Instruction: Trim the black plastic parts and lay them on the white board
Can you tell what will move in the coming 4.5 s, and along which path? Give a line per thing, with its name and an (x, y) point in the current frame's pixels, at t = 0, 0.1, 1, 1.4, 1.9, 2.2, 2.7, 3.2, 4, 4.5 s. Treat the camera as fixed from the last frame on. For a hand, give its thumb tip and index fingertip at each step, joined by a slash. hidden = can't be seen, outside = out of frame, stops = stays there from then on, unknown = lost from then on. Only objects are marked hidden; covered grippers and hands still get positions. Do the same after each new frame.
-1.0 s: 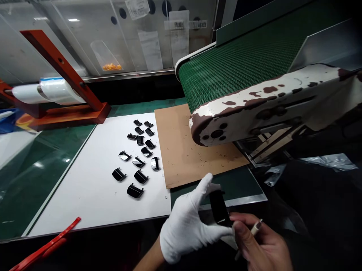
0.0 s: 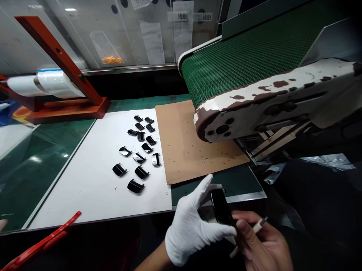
cream-handled trimming knife: (253, 231) (254, 231) (257, 246) (253, 214) (248, 220) (249, 219) (246, 217) (244, 221) (242, 224) (250, 224)
glossy black plastic part: (222, 207) (221, 207) (222, 211) (226, 218) (231, 222) (235, 229) (233, 228) (233, 227) (231, 221) (232, 214)
left hand: (241, 237)/(210, 174) (241, 238)/(211, 175) (239, 244)/(231, 185) (245, 264)/(229, 183) (251, 265)/(232, 185) outside/(241, 189) (254, 268)/(232, 186) (255, 260)/(229, 190) (253, 256)/(227, 190) (251, 254)/(223, 181)
right hand: (235, 219)/(231, 219) (236, 220)/(233, 220) (234, 230)/(230, 229) (260, 217)/(245, 216) (229, 267)/(254, 241) outside/(246, 231) outside/(241, 226) (236, 258)/(238, 221) (236, 251)/(238, 227) (235, 249)/(247, 236)

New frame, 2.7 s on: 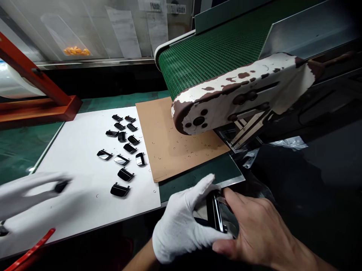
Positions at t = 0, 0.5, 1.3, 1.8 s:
glossy black plastic part: (215, 212) (215, 211) (214, 206) (213, 200)
left hand: (233, 242)/(212, 175) (233, 235)/(211, 178) (232, 232)/(210, 179) (229, 231)/(204, 171)
right hand: (214, 251)/(222, 209) (216, 237)/(220, 205) (217, 231)/(221, 211) (215, 229)/(227, 216)

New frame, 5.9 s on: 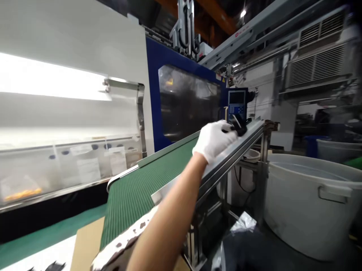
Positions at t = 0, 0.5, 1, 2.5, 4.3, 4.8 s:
glossy black plastic part: (235, 126) (217, 246) outside outside outside outside
glossy black plastic part: (241, 125) (229, 244) outside outside hidden outside

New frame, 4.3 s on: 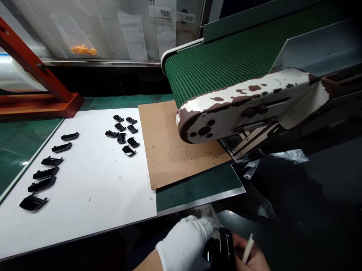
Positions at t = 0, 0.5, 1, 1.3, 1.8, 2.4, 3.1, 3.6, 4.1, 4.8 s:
cream-handled trimming knife: hidden (278, 239) (267, 222) (260, 221) (255, 223) (251, 240) (243, 235) (238, 233) (242, 230) (252, 226)
glossy black plastic part: (212, 250) (176, 170) (167, 163) stops
glossy black plastic part: hidden (260, 222) (234, 215) (226, 217) (215, 213) (218, 230) (235, 248) (231, 229) (228, 213) (225, 229)
curved black plastic sprue: hidden (284, 231) (258, 221) (244, 221) (227, 209) (227, 230) hidden hidden hidden hidden
left hand: (214, 260)/(217, 242) (181, 180)/(181, 165) (222, 234)/(215, 171) (244, 249)/(239, 189) (218, 226)/(224, 193) (223, 243)/(229, 222) outside/(263, 233) (216, 234)/(222, 224) (247, 240)/(229, 182) outside/(226, 191)

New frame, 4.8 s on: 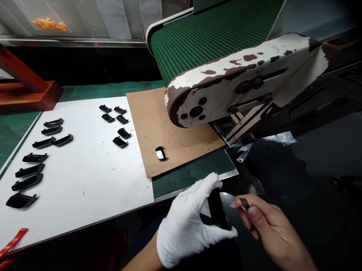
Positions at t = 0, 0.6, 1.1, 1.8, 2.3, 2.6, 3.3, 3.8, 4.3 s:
cream-handled trimming knife: (243, 203) (239, 209) (235, 205) (230, 209) (229, 211) (230, 214) (245, 221) (252, 222) (236, 218)
glossy black plastic part: (218, 209) (224, 222) (225, 221) (221, 218) (220, 216) (220, 216) (212, 205) (217, 202) (218, 193)
left hand: (241, 243)/(218, 174) (250, 263)/(228, 177) (252, 259)/(232, 181) (243, 249)/(218, 183) (241, 246)/(217, 183) (246, 246)/(217, 183) (228, 229)/(205, 175) (228, 230)/(204, 173) (225, 221)/(203, 170)
right hand: (251, 207)/(230, 206) outside/(247, 229) (229, 265)/(236, 219) (228, 256)/(232, 221) (228, 253)/(231, 221) (229, 250)/(232, 222) (216, 234)/(227, 220) (235, 210)/(228, 217) (236, 197)/(229, 204)

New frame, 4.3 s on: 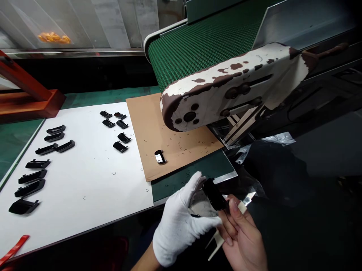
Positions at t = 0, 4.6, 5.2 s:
cream-handled trimming knife: (233, 220) (234, 221) (214, 201)
glossy black plastic part: (159, 157) (196, 206) (200, 215)
glossy black plastic part: (215, 195) (98, 175) (98, 175)
left hand: (222, 223)/(200, 172) (212, 236)/(191, 172) (218, 249)/(193, 176)
right hand: (232, 198)/(226, 205) (211, 231)/(214, 216) (202, 264)/(211, 206)

